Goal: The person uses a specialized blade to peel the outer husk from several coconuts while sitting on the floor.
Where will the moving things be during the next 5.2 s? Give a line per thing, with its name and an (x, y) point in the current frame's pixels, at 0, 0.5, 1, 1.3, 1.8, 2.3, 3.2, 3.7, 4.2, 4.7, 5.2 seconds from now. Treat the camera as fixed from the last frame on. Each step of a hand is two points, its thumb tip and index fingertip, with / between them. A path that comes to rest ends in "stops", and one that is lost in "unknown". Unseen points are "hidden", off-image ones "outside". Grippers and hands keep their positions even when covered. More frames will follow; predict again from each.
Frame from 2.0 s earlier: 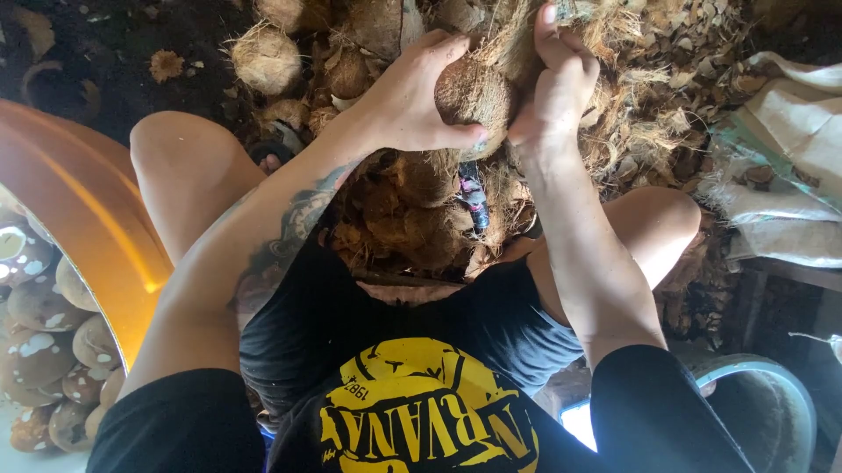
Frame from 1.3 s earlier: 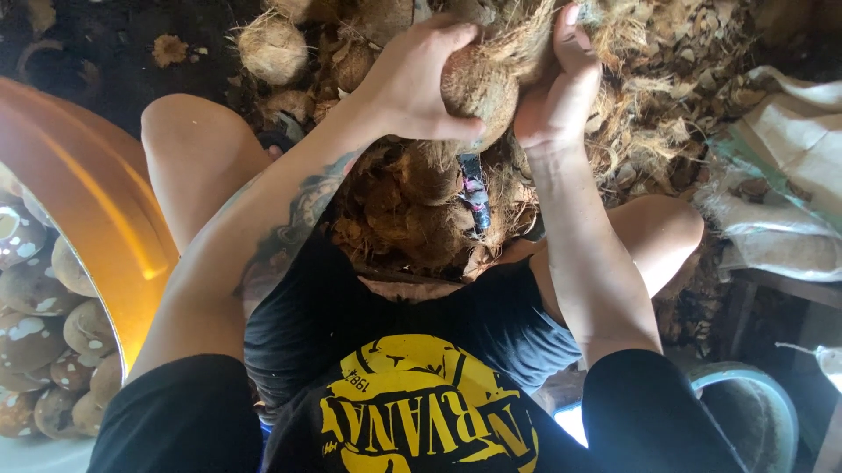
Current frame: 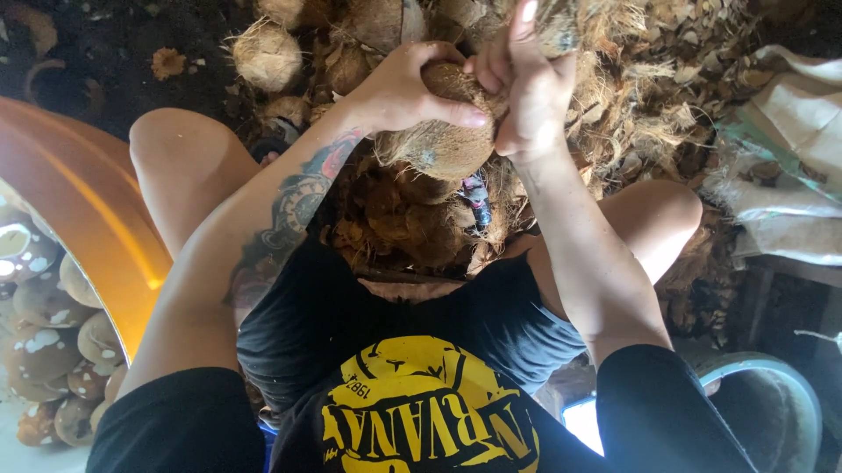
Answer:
brown fibrous coconut: (447, 122) (458, 115) (476, 104) (477, 95) (452, 84) (460, 96) (479, 96) stops
clump of coconut husk fiber: (553, 29) (575, 28) (611, 34) (625, 34) (511, 17) (564, 34) (601, 41) (607, 38) (613, 34) (623, 33) (644, 25)
left hand: (478, 127)/(472, 78) (482, 133)/(486, 65) (488, 142)/(489, 53) (501, 143)/(487, 43) (462, 86)/(454, 15) (476, 104)/(479, 29) (490, 128)/(498, 31) (492, 125)/(500, 33) (492, 133)/(498, 25) (494, 143)/(492, 27) (490, 154)/(489, 48)
right hand: (511, 24)/(510, 63) (556, 2)/(527, 70) (587, 7)/(554, 47) (613, 3)/outside (472, 53)/outside (496, 23)/(471, 37) (541, 26)/(536, 60) (550, 14)/(545, 59) (557, 12)/(548, 64) (562, 18)/(559, 66) outside/(598, 55)

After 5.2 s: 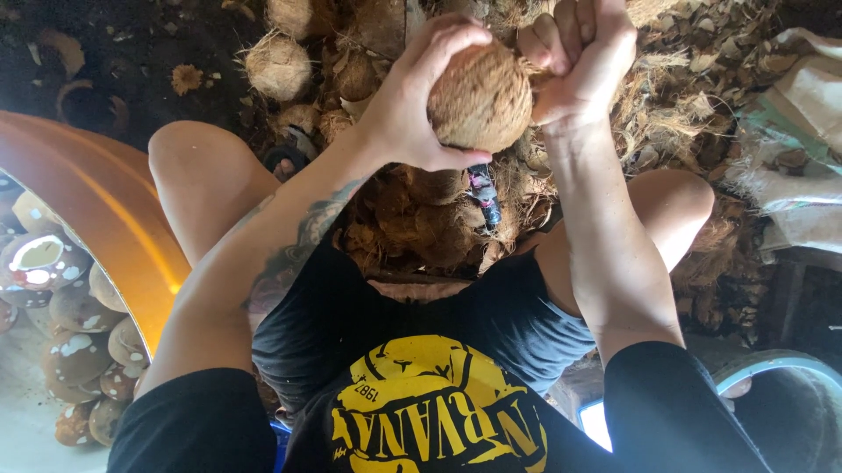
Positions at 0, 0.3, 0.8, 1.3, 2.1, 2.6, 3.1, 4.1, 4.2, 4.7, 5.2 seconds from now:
brown fibrous coconut: (478, 95) (477, 102) (501, 99) (459, 139) (464, 108) (456, 85) (445, 56) (458, 67) (454, 74) (447, 91) (457, 98)
left hand: (491, 149)/(483, 42) (489, 158)/(485, 31) (500, 152)/(539, 79) (459, 191)/(498, 140) (463, 157)/(494, 90) unknown
right hand: outside/(596, 43) outside/(598, 51) (611, 13)/(627, 49) outside/(791, 34) (551, 119)/(577, 99) (498, 85)/(497, 74) (520, 25)/outside (529, 13)/(524, 3) (526, 17)/(527, 12) outside/(515, 37) (637, 7)/(551, 32)

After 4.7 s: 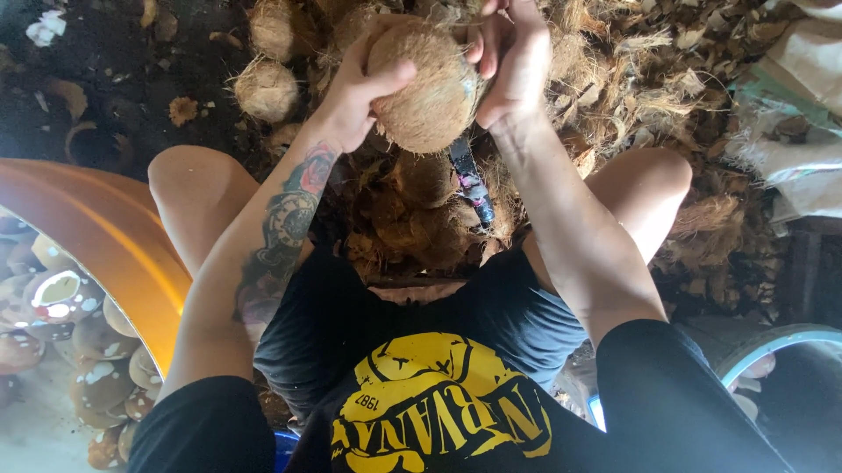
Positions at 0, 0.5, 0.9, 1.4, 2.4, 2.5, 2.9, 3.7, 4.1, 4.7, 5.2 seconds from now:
brown fibrous coconut: (425, 87) (436, 93) (431, 97) (418, 80) (435, 86) (437, 93) (432, 115) (420, 100) (442, 98) stops
clump of coconut husk fiber: hidden hidden hidden hidden hidden hidden hidden (457, 34) (476, 27) (492, 26) (528, 10)
left hand: (410, 74)/(418, 28) (426, 76)/(434, 32) (421, 84)/(428, 34) (407, 70)/(405, 18) (425, 93)/(426, 23) (422, 104)/(429, 30) (446, 126)/(458, 66) (430, 106)/(435, 46) (447, 115)/(457, 44) (448, 119)/(462, 40) (451, 120)/(453, 32)
right hand: outside/(487, 26) outside/(519, 17) outside/(521, 20) (443, 4)/(449, 36) outside/(557, 43) outside/(545, 56) outside/(528, 69) (450, 65)/(428, 54) (480, 32)/(464, 45) (498, 25)/(482, 45) (525, 14)/(528, 25)

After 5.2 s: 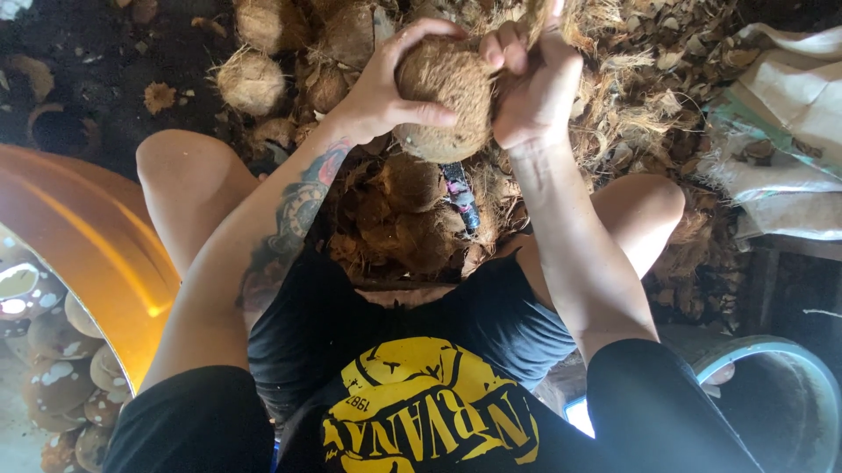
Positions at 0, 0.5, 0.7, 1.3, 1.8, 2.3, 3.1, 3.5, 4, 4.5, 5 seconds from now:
brown fibrous coconut: (443, 100) (443, 89) (425, 83) (440, 74) (438, 70) (432, 73) (430, 98) (415, 85) (407, 70) (404, 73) (397, 74)
clump of coconut husk fiber: (534, 21) (522, 24) (532, 27) (550, 24) (571, 14) (575, 21) (541, 18) (505, 89) (511, 99) (619, 15) (454, 88)
left hand: (453, 125)/(459, 38) (450, 98)/outside (429, 89)/outside (448, 93)/outside (438, 85)/outside (436, 63)/(414, 19) (441, 116)/(454, 47) (432, 113)/(425, 38) (414, 73)/(415, 21) (398, 73)/(397, 15) (393, 70)/(388, 20)
right hand: (531, 25)/(534, 36) outside (445, 58)/(456, 3) (503, 4)/(484, 18) (519, 11)/outside outside (478, 29)/(474, 60) (536, 128)/(508, 127) (489, 105)/(470, 100) (567, 24)/(555, 20) (455, 84)/(454, 71)

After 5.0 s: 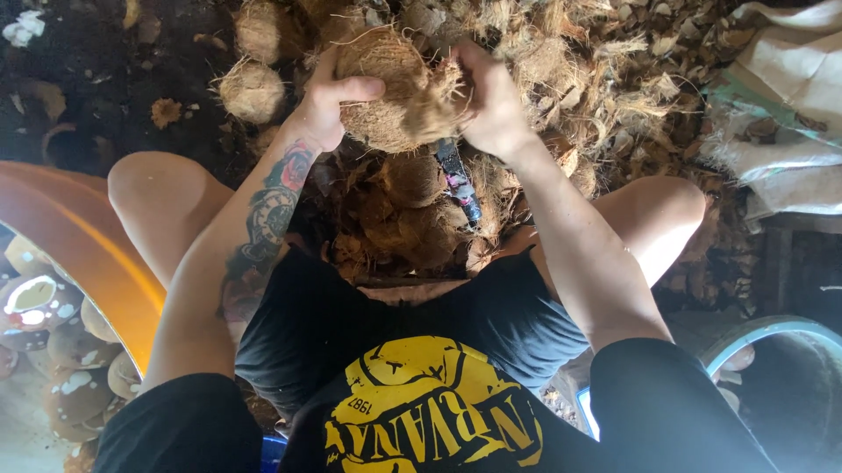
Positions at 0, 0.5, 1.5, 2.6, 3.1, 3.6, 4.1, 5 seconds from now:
brown fibrous coconut: (385, 89) (388, 73) (403, 71) (403, 78) (408, 81) (406, 84) (407, 83) (420, 98)
clump of coconut husk fiber: (441, 100) (577, 15) hidden hidden hidden hidden hidden hidden
left hand: (379, 86)/(374, 38) (378, 66)/(378, 30) (410, 34)/(401, 27) (419, 49)/(406, 36) (413, 49)/(403, 47) (422, 52)/(414, 66) (430, 63)/(397, 30) (446, 125)/(420, 47)
right hand: (441, 96)/(439, 83) (581, 21)/(577, 4) (412, 84)/(418, 55) (444, 58)/(442, 66) (464, 42)/(466, 49) (441, 59)/(436, 63) (464, 49)/(467, 36) (441, 64)/(441, 63)

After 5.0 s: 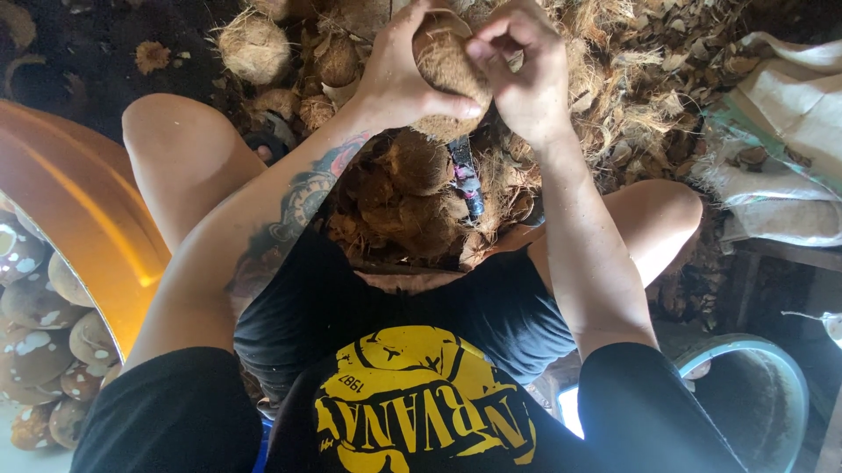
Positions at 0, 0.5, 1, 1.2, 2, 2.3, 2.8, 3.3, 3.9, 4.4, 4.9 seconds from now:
brown fibrous coconut: (449, 76) (460, 84) (464, 87) (457, 91) (461, 87) (456, 92) (457, 89) (461, 89) (463, 86) (457, 80) (464, 80)
left hand: (473, 109)/(456, 19) (479, 124)/(464, 25) (483, 129)/(471, 29) (477, 132)/(464, 30) (475, 129)/(467, 35) (474, 136)/(465, 32) (474, 130)/(468, 29) (478, 133)/(472, 32) (479, 124)/(467, 27) (478, 115)/(466, 20) (478, 117)/(468, 20)
right hand: (477, 42)/(477, 41) (524, 20)/(524, 20) (527, 45)/(535, 13) (482, 44)/(475, 35) (543, 36)/(548, 2) (472, 50)/(475, 48) (496, 27)/(504, 40) (510, 14)/(523, 21) (569, 11)/outside (509, 52)/(507, 68) (563, 35)/(554, 42)

